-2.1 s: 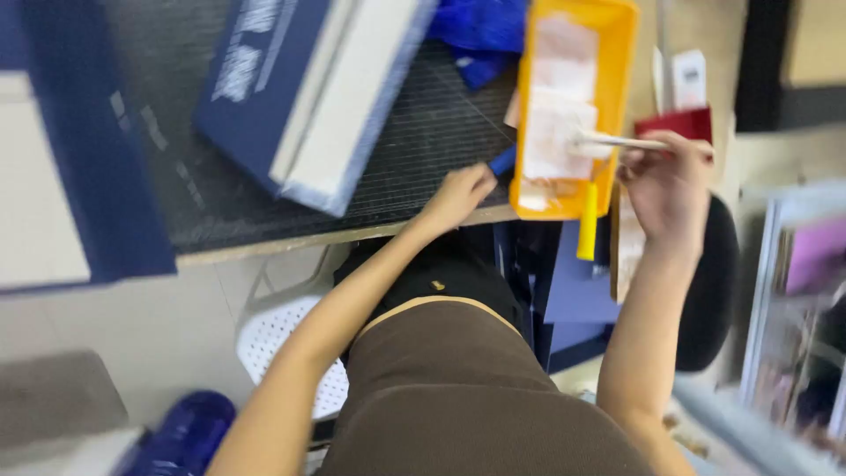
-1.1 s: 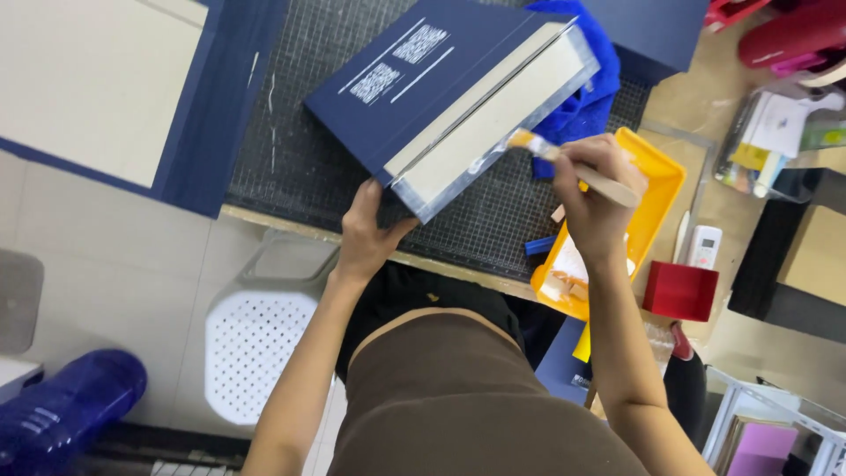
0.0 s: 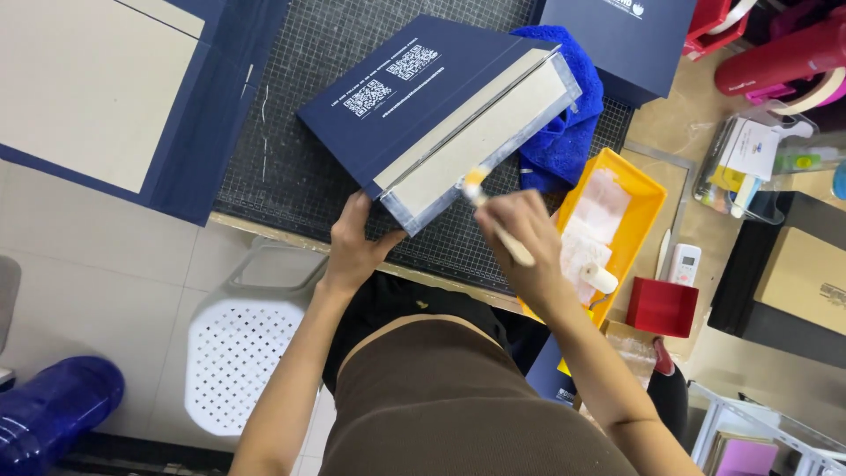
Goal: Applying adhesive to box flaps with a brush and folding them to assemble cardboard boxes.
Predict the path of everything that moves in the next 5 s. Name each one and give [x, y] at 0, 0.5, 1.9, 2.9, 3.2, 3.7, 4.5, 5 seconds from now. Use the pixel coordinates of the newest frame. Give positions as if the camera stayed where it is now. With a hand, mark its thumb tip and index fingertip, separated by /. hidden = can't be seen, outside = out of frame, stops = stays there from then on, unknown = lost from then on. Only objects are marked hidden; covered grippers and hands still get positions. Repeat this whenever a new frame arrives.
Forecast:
wooden-handled glue brush: [498, 226] [468, 258] [659, 76] [660, 100] [437, 227] [445, 221] [533, 150] [642, 89]
right hand: [472, 213]/[476, 212] [449, 251]/[454, 252] [645, 57]/[643, 60] [641, 84]/[640, 91] [413, 224]/[413, 216] [426, 215]/[426, 213] [516, 141]/[514, 152] [640, 70]/[623, 90]

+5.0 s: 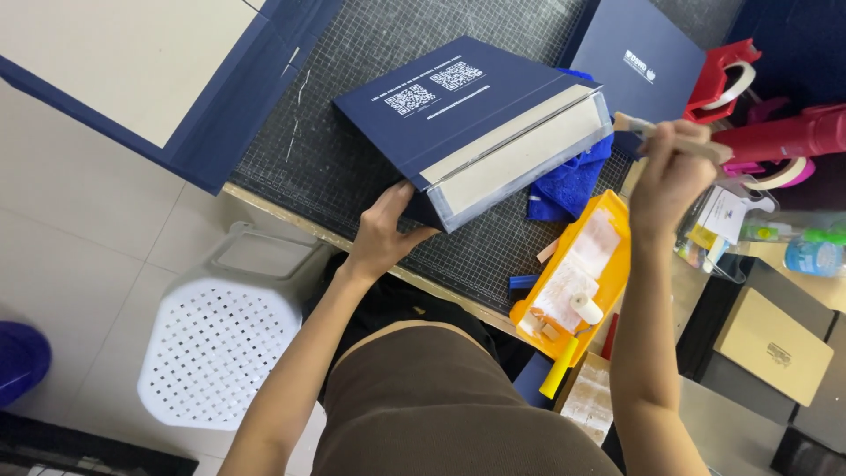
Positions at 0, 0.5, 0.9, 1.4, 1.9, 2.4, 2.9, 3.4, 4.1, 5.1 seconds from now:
wooden-handled glue brush: [671, 138] [604, 214] [563, 225] [588, 199] [610, 185] [550, 226] [493, 269] [545, 190] [548, 162] [660, 121]
right hand: [672, 122]/[654, 136] [594, 205]/[595, 203] [543, 208]/[546, 227] [577, 186]/[566, 194] [595, 170]/[592, 190] [538, 211]/[539, 223] [476, 259]/[476, 271] [526, 182]/[522, 192] [529, 153]/[528, 164] [645, 109]/[643, 108]

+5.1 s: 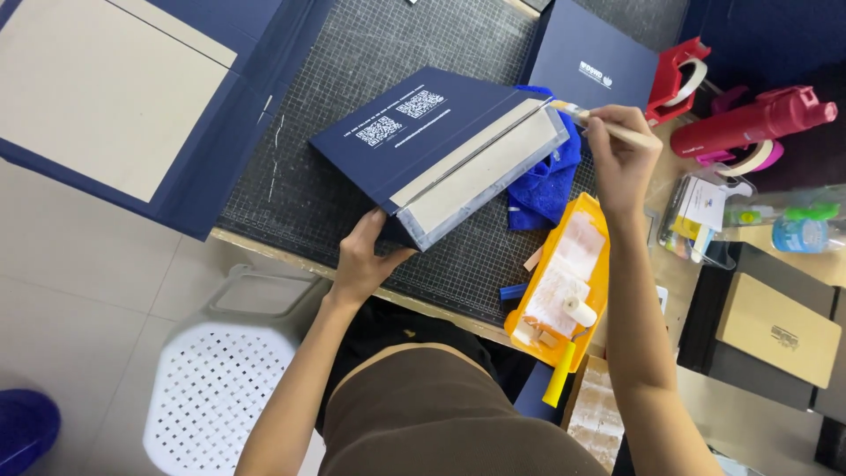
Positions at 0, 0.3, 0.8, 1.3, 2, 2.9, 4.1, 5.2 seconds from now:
wooden-handled glue brush: [605, 126] [611, 145] [603, 160] [533, 207] [593, 169] [461, 202] [475, 209] [542, 182]
right hand: [590, 116]/[588, 115] [597, 139]/[596, 139] [587, 136]/[586, 149] [515, 191]/[507, 205] [573, 151]/[557, 168] [446, 194]/[438, 210] [459, 204]/[456, 219] [524, 171]/[521, 189]

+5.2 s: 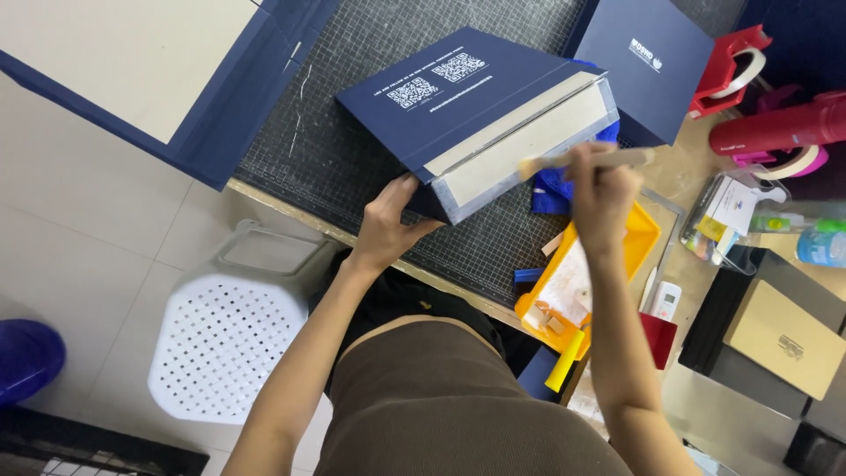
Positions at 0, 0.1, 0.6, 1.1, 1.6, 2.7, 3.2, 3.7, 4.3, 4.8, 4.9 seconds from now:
wooden-handled glue brush: [588, 161] [615, 143] [561, 180] [662, 103] [582, 312] hidden [560, 319] stops
navy cardboard box with QR codes: [476, 118] [475, 117] [476, 115] [481, 116] [503, 117] [439, 135] [439, 147] [422, 165] [427, 181] stops
blue cloth: [558, 188] [558, 188] [558, 188] [558, 188] [558, 188] [610, 126] [624, 129] [688, 160] [735, 147] [779, 148] [786, 148]
left hand: [444, 219]/[426, 174] [444, 218]/[428, 173] [442, 217]/[423, 169] [444, 219]/[426, 175] [466, 219]/[433, 168] [407, 233]/[360, 210] [378, 220]/[346, 204] [359, 254]/[330, 225] [378, 274]/[343, 247] [392, 272]/[345, 245] [395, 273]/[346, 243]
right hand: [573, 147]/[565, 167] [604, 128]/[595, 146] [561, 163]/[549, 169] [663, 89]/[641, 113] [589, 316]/[584, 296] [546, 161]/[563, 175] [551, 144]/[561, 156] [576, 177]/[575, 178] [607, 177]/[595, 177] [629, 176]/[610, 182] [635, 178]/[615, 180]

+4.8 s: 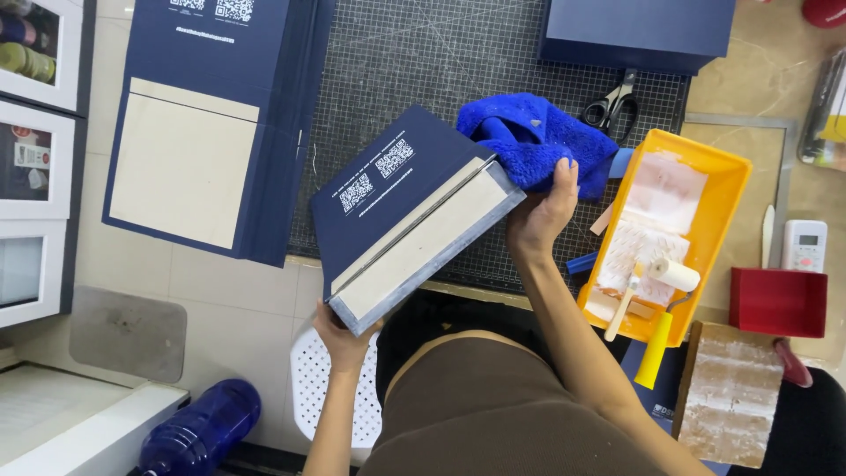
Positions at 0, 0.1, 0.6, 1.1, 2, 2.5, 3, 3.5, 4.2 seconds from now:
navy cardboard box with QR codes: [407, 212] [407, 211] [398, 203] [390, 157] [403, 163] [398, 152] [395, 147] [391, 143] [381, 147]
blue cloth: [537, 141] [538, 140] [540, 139] [537, 132] [549, 139] [514, 169] [510, 199] [500, 214] [405, 291]
left hand: [397, 305]/[350, 294] [396, 307]/[348, 292] [380, 294]/[342, 291] [408, 250]/[367, 256] [426, 255]/[381, 259] [445, 243]/[380, 234] [447, 223]/[379, 214] [438, 234]/[381, 216] [396, 304]/[390, 304]
right hand: [569, 153]/[553, 166] [576, 153]/[557, 163] [615, 138]/[597, 131] [521, 124]/[531, 108] [483, 138]/[489, 112] [453, 226]/[451, 206] [447, 261]/[439, 252] [484, 250]/[474, 236] [433, 296]/[427, 269]

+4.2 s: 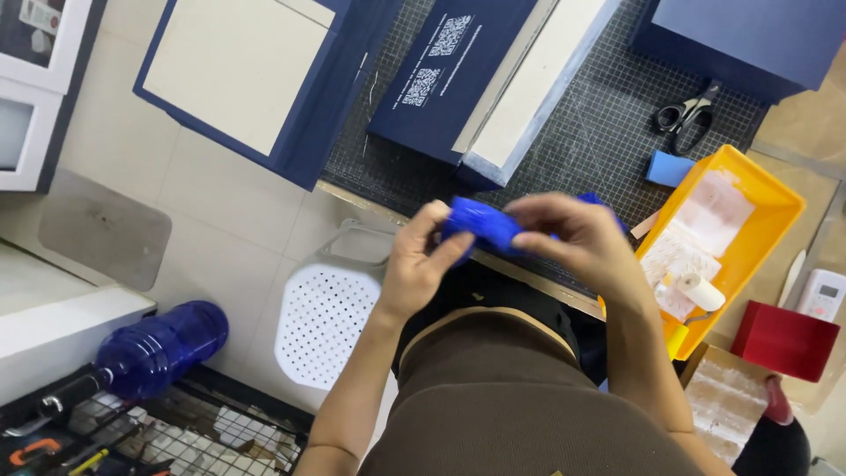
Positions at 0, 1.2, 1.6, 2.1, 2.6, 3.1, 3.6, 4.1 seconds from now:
blue cloth: [489, 225] [470, 248] [472, 245] [477, 245] [474, 237] [476, 238] [476, 233] [483, 241]
left hand: [475, 236]/[468, 235] [431, 231]/[433, 218] [417, 216]/[420, 213] [452, 213]/[429, 201] [460, 175]/[450, 177] [453, 171]/[453, 176] [456, 179]/[457, 175] [462, 181]/[464, 173]
right hand: [509, 240]/[508, 212] [466, 232]/[457, 210] [495, 218]/[460, 219] [488, 228]/[479, 214] [498, 197]/[501, 191] [498, 189]/[491, 187] stops

